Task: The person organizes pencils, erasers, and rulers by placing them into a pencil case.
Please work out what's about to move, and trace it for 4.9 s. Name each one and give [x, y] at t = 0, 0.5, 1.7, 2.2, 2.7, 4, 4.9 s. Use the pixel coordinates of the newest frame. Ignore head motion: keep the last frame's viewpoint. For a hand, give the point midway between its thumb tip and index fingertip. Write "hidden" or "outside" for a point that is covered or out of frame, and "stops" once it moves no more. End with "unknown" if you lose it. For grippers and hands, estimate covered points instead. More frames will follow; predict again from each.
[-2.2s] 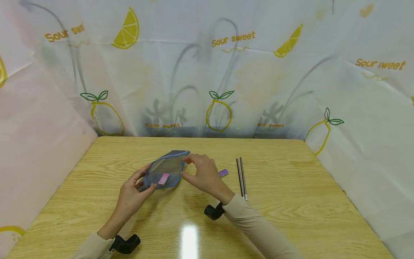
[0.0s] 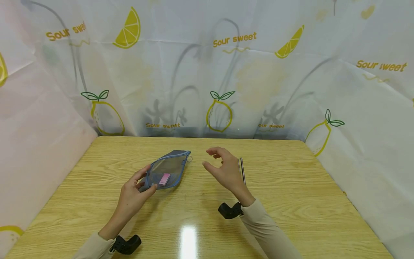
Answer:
right hand: [201, 158] [208, 158] [217, 160] [218, 163] [219, 165] [219, 172] [219, 175]

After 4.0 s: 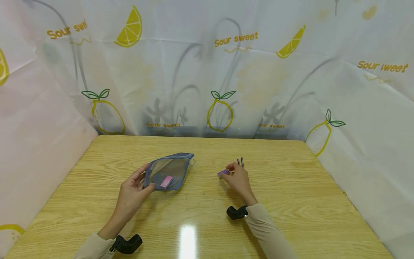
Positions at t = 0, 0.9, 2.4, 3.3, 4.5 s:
purple eraser: [223, 173] [223, 173] [224, 173] [222, 170] [215, 166]
right hand: [220, 172] [219, 175] [219, 173] [218, 172] [209, 168]

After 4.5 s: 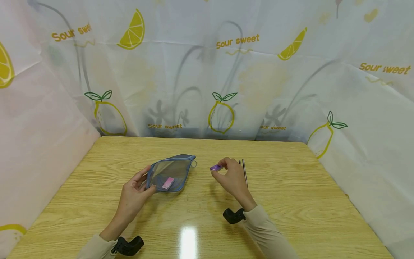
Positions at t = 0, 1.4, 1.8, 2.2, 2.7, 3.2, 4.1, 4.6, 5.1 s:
purple eraser: [216, 168] [204, 167] [201, 168] [195, 171] [190, 176] [184, 177] [174, 177] [171, 177] [169, 178]
right hand: [211, 170] [199, 170] [196, 171] [191, 174] [186, 178] [181, 179] [170, 180] [166, 180] [165, 180]

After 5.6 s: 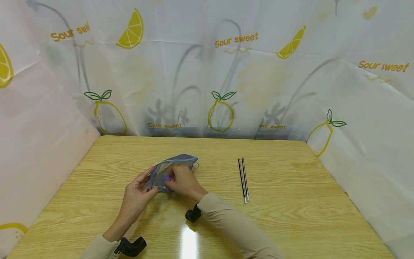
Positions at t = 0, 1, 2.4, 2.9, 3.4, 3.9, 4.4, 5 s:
right hand: [163, 181] [163, 179] [165, 181] [167, 180] [167, 180] [170, 179] [175, 176] [184, 172]

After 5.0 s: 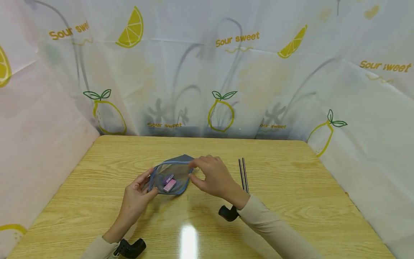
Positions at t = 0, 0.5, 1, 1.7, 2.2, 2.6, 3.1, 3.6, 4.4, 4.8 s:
right hand: [185, 172] [191, 169] [198, 169] [212, 168] [223, 167] [230, 165] [238, 167] [242, 168] [247, 170] [247, 173]

